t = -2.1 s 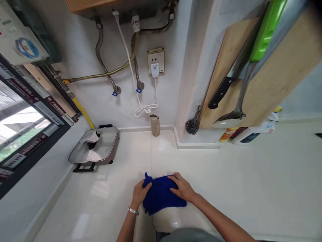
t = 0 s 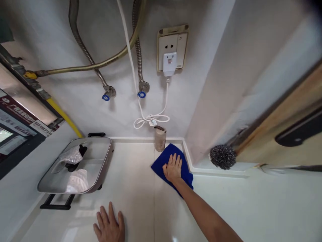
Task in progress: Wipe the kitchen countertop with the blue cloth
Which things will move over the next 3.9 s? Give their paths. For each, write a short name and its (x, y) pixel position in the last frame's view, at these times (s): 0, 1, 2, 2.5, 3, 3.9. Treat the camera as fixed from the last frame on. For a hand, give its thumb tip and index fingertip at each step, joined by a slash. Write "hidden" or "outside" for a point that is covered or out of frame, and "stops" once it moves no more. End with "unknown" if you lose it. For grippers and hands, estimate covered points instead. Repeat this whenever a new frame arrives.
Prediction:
blue cloth: (172, 169) (166, 225) (142, 153) (133, 195) (128, 159) (131, 226)
left hand: (118, 214)/(109, 205) (117, 216)/(109, 206) (119, 220)/(112, 205) (114, 225)/(106, 213) (115, 225)/(107, 211) outside/(121, 230)
right hand: (166, 166)/(172, 155) outside/(147, 222) (134, 154)/(132, 147) (118, 210)/(113, 192) (118, 161)/(120, 151) outside/(109, 238)

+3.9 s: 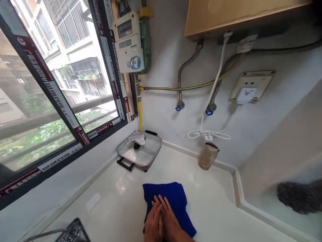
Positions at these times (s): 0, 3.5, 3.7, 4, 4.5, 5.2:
blue cloth: (168, 207) (113, 231) outside outside outside outside
left hand: (158, 217)/(160, 204) (126, 215)/(115, 207) outside/(128, 228) outside outside outside

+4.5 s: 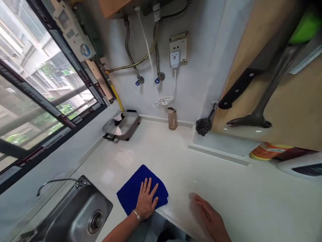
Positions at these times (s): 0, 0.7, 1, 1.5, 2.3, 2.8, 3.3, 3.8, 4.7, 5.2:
blue cloth: (142, 192) (213, 190) (209, 187) (202, 192) (199, 194) (206, 198) (221, 208) (250, 221) (211, 173) (194, 190)
left hand: (156, 198)/(158, 184) (229, 217)/(241, 208) (206, 189)/(208, 175) (195, 182)/(204, 179) (192, 177)/(205, 176) (197, 184)/(206, 180) (175, 155)/(176, 149) (170, 152)/(170, 144) stops
right hand: (201, 208)/(195, 203) (236, 216)/(233, 209) (220, 187)/(222, 177) (206, 195)/(212, 186) (210, 194)/(215, 184) (185, 179)/(186, 169) (232, 211)/(236, 199) (242, 194)/(260, 194) (201, 156)/(212, 155) (181, 185)/(185, 171)

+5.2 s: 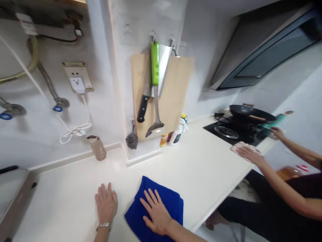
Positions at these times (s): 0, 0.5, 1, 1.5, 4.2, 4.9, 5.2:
blue cloth: (156, 211) (202, 197) (204, 177) (156, 184) (114, 166) (120, 196) (127, 214)
left hand: (113, 194)/(110, 184) (117, 191)/(112, 183) (116, 192)/(112, 181) (115, 194)/(111, 184) (122, 157)/(121, 152) (130, 186)/(127, 176) (138, 205)/(136, 190)
right hand: (145, 220)/(140, 199) (197, 197)/(194, 183) (193, 166)/(198, 161) (143, 177)/(147, 167) unknown

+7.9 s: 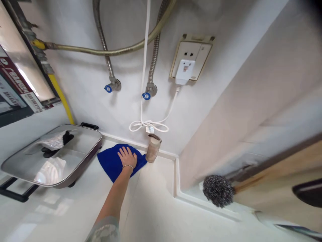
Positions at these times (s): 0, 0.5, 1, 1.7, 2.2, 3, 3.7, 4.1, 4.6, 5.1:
blue cloth: (121, 161) (128, 192) outside outside outside outside outside outside outside outside
left hand: (134, 154)/(128, 148) (140, 192)/(146, 181) outside outside outside outside outside (113, 228)/outside (104, 227)/outside outside/(108, 241)

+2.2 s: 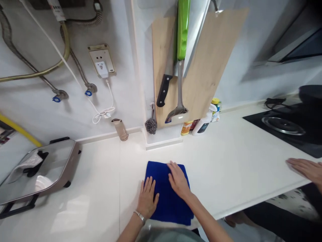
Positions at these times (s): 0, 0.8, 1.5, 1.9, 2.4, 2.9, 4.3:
blue cloth: (168, 192) (168, 191) (177, 182) (176, 177) (176, 177) (178, 179) (178, 180)
left hand: (156, 192)/(156, 179) (157, 184)/(158, 173) (116, 187)/(119, 188) (107, 182)/(114, 195) (101, 185)/(113, 193) (89, 204)/(106, 188) (93, 197)/(109, 184)
right hand: (169, 175)/(166, 166) (163, 186)/(162, 172) (177, 176)/(177, 165) (177, 179)/(178, 168) (177, 179)/(178, 168) (177, 180)/(178, 168) (177, 177)/(179, 167)

